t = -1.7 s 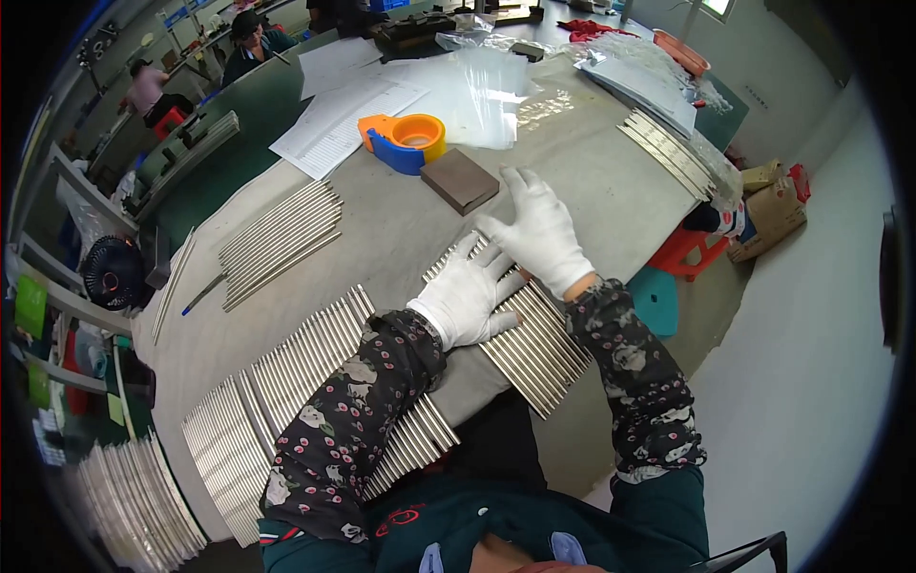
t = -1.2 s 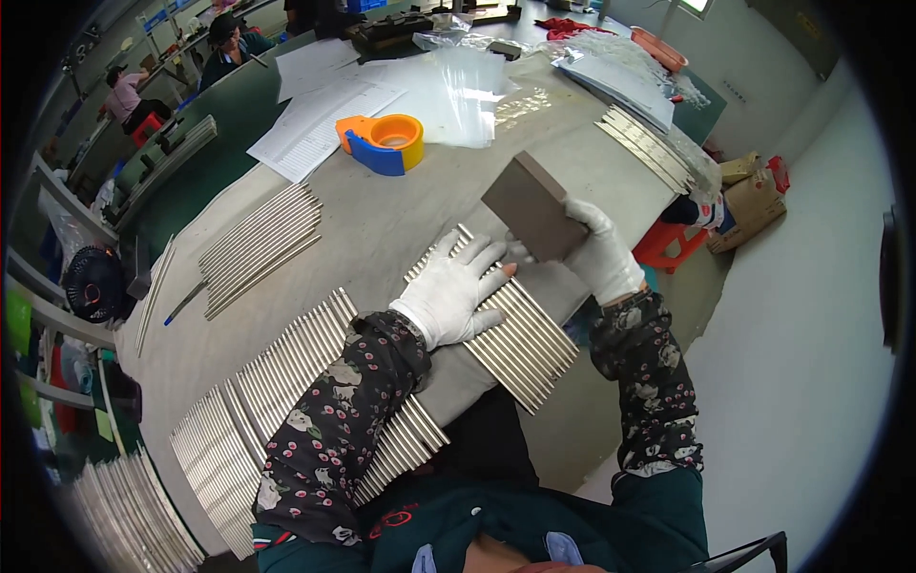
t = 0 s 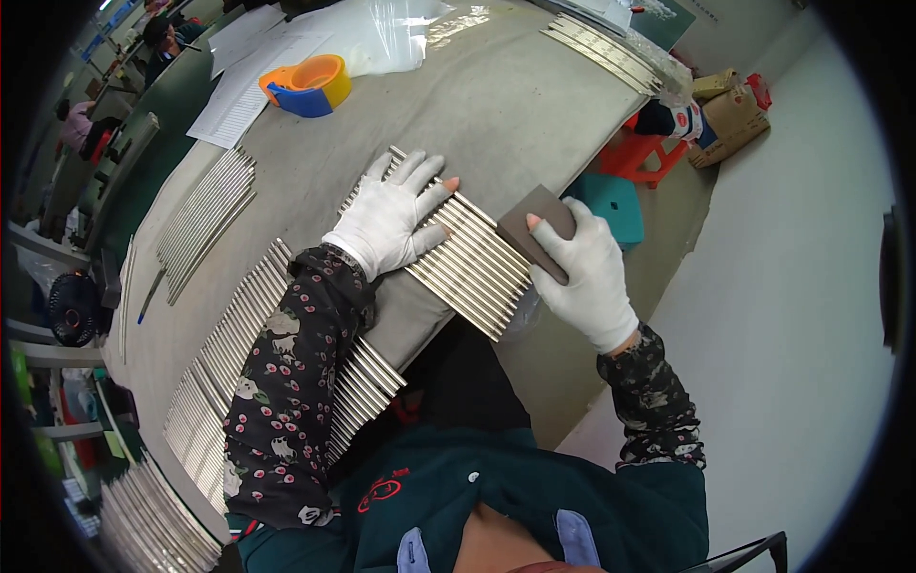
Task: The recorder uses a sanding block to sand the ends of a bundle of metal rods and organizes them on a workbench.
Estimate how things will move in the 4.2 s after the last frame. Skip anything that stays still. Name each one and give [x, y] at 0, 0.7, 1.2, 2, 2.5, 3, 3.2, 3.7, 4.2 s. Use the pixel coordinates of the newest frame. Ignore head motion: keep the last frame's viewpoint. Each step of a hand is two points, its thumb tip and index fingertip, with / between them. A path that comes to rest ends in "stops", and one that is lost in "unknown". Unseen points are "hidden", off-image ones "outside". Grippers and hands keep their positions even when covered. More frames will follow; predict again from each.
brown sanding block: [541, 233] [618, 260] [597, 272] [609, 293] [552, 247] [565, 293] stops
left hand: [444, 232]/[452, 179] [445, 224]/[456, 173] [448, 224]/[456, 172] [456, 215]/[463, 161] [456, 215]/[463, 162] [460, 206]/[467, 156] [457, 210]/[463, 159] [446, 226]/[447, 177] [447, 225]/[448, 177]
right hand: [542, 268]/[537, 216] [612, 302]/[614, 259] [594, 299]/[583, 257] [604, 324]/[604, 282] [550, 280]/[544, 235] [566, 325]/[557, 284] [566, 329]/[557, 288] [563, 330]/[558, 282] [571, 324]/[557, 279]

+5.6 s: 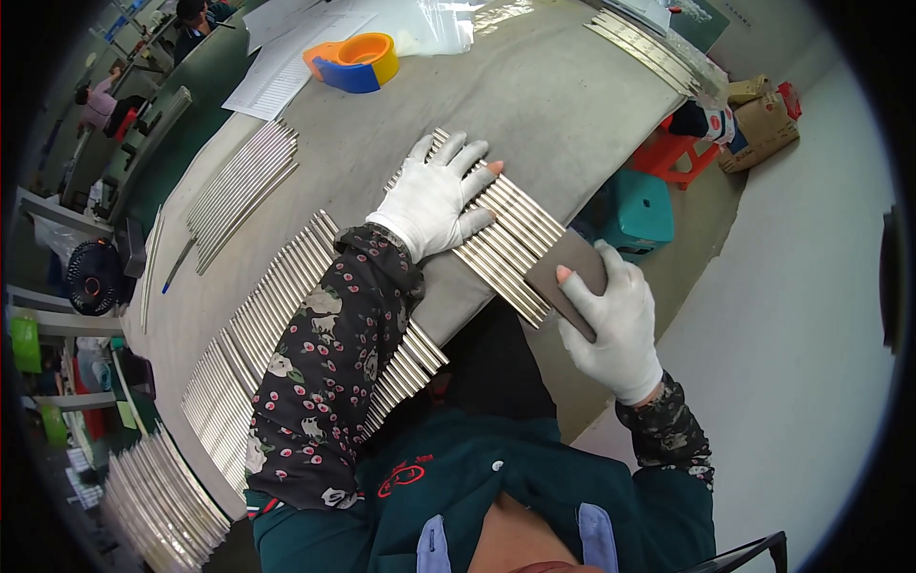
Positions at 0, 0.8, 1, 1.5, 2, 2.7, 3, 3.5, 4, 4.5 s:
brown sanding block: [570, 281] [520, 229] [555, 254] [613, 315] [588, 321] [536, 259] [623, 252] [581, 139] stops
bundle of metal rods: [482, 226] [480, 229] [483, 228] [487, 224] [487, 223] [485, 216] [490, 221] [492, 216] [494, 225] [475, 158]
left hand: [490, 215]/[495, 161] [479, 208]/[492, 164] [481, 209]/[497, 164] [485, 203]/[498, 159] [490, 199]/[499, 155] [501, 189]/[506, 148] [501, 193]/[506, 150] [511, 293]/[557, 217] [527, 274]/[547, 262] [541, 141]/[513, 123]
right hand: [563, 316]/[555, 265] [542, 271]/[527, 219] [549, 279]/[535, 230] [613, 357]/[614, 313] [589, 357]/[584, 313] [544, 301]/[535, 255] [621, 287]/[627, 239] [593, 167]/[603, 162] [542, 275]/[529, 289] [528, 254]/[539, 219]

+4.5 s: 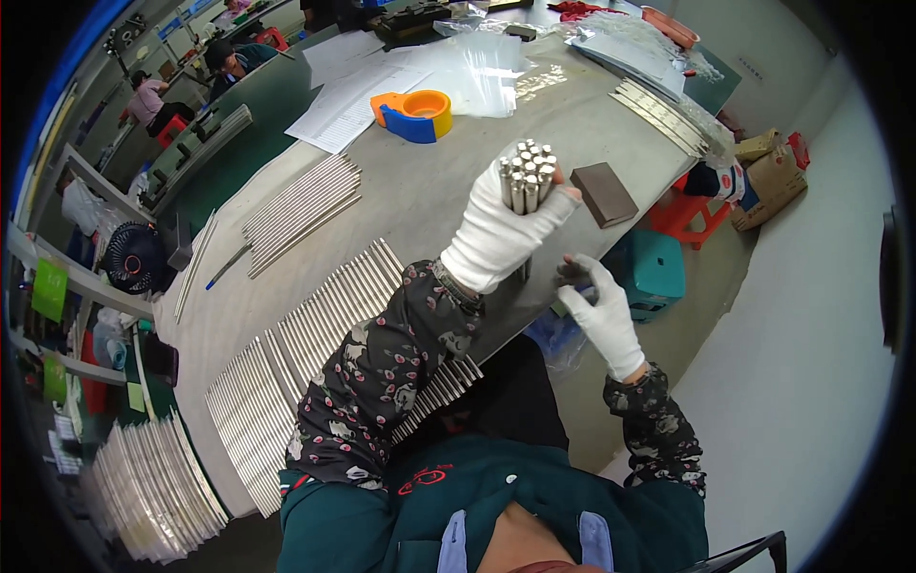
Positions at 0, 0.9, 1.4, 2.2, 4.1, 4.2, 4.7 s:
brown sanding block: [604, 195] [604, 195] [604, 195] [604, 195] [607, 247] [626, 257] [661, 279]
bundle of metal rods: [525, 201] [514, 250] [524, 244] [514, 252] [511, 259] stops
left hand: [575, 190]/[555, 176] [534, 292]/[548, 242] [552, 265]/[554, 215] [536, 290]/[540, 234] [515, 239]/[515, 196] [518, 236]/[518, 194] unknown
right hand: [556, 290]/[567, 262] [577, 279]/[587, 264] [621, 267]/[601, 259] [609, 271]/[610, 253] [611, 281]/[605, 241] [610, 277]/[604, 239] [655, 311]/[655, 275]

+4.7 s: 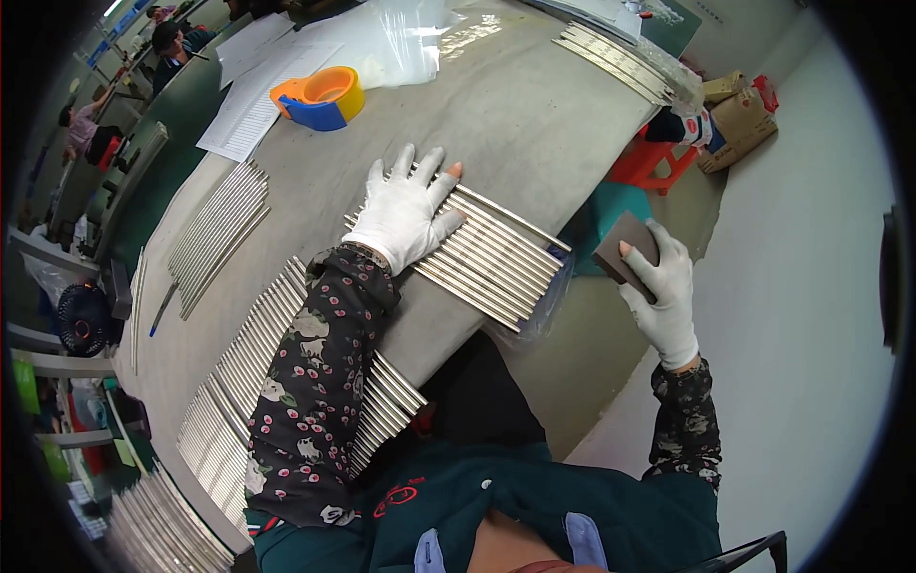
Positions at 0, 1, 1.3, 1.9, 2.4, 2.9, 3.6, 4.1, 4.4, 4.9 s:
brown sanding block: [628, 255] [619, 285] [589, 264] [606, 284] [569, 270] [556, 274] [579, 276] [533, 246] [614, 296] [566, 272]
bundle of metal rods: [452, 249] [452, 253] [447, 256] [447, 257] [440, 259] [436, 260] [439, 263] [444, 260] stops
right hand: [624, 289]/[621, 251] [616, 311]/[607, 271] [585, 299]/[578, 259] [601, 322]/[599, 282] [572, 304]/[560, 265] [555, 305]/[545, 263] [578, 313]/[572, 272] [547, 286]/[533, 244] [616, 323]/[607, 287] [563, 304]/[552, 265]

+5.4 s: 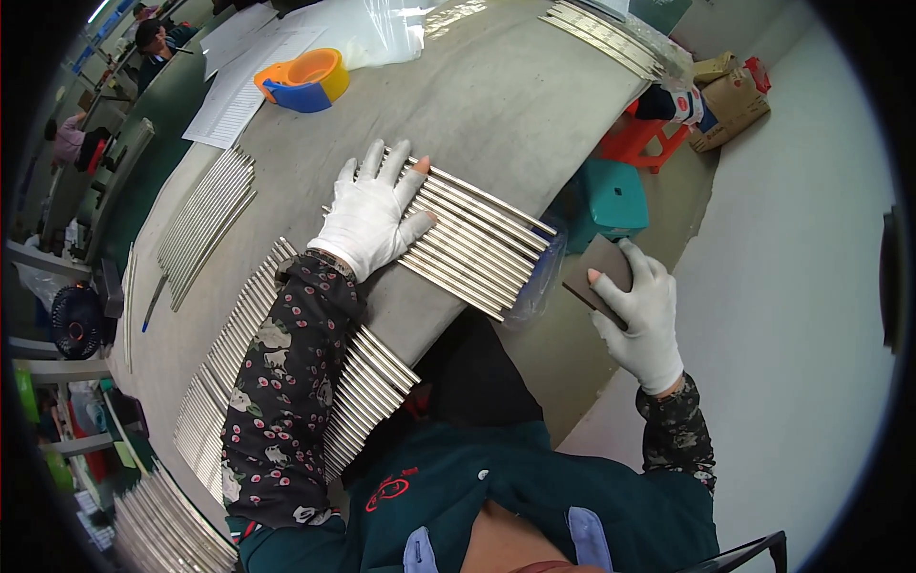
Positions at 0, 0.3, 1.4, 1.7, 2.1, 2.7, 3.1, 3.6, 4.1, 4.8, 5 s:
brown sanding block: [600, 281] [570, 260] [580, 272] [529, 244] [605, 292] [541, 255] [604, 290] [504, 244] [584, 293] [584, 324] [548, 326]
right hand: [599, 314]/[591, 273] [571, 294]/[559, 257] [572, 311]/[572, 266] [531, 280]/[519, 235] [596, 324]/[592, 285] [547, 296]/[536, 256] [599, 325]/[599, 286] [513, 285]/[499, 243] [578, 334]/[576, 293] [580, 357]/[571, 319] [550, 364]/[541, 325]

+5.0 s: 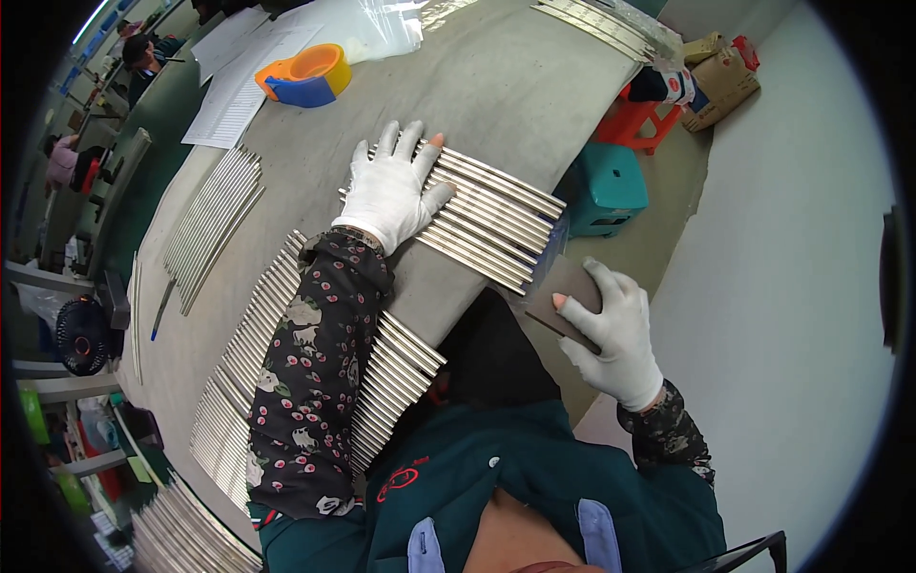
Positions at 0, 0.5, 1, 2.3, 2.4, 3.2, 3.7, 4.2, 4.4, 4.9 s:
brown sanding block: [565, 301] [572, 286] [551, 245] [554, 252] [531, 244] [498, 242] [563, 284] [533, 274] [533, 275] [584, 305]
left hand: [445, 188]/[434, 136] [424, 252]/[424, 173] [444, 278]/[438, 189] stops
right hand: [569, 340]/[559, 300] [571, 325]/[564, 281] [548, 280]/[537, 235] [548, 286]/[532, 244] [551, 290]/[533, 251] [514, 288]/[498, 250] [571, 326]/[559, 288] [526, 299]/[507, 266] [538, 306]/[521, 277] [581, 335]/[573, 299]

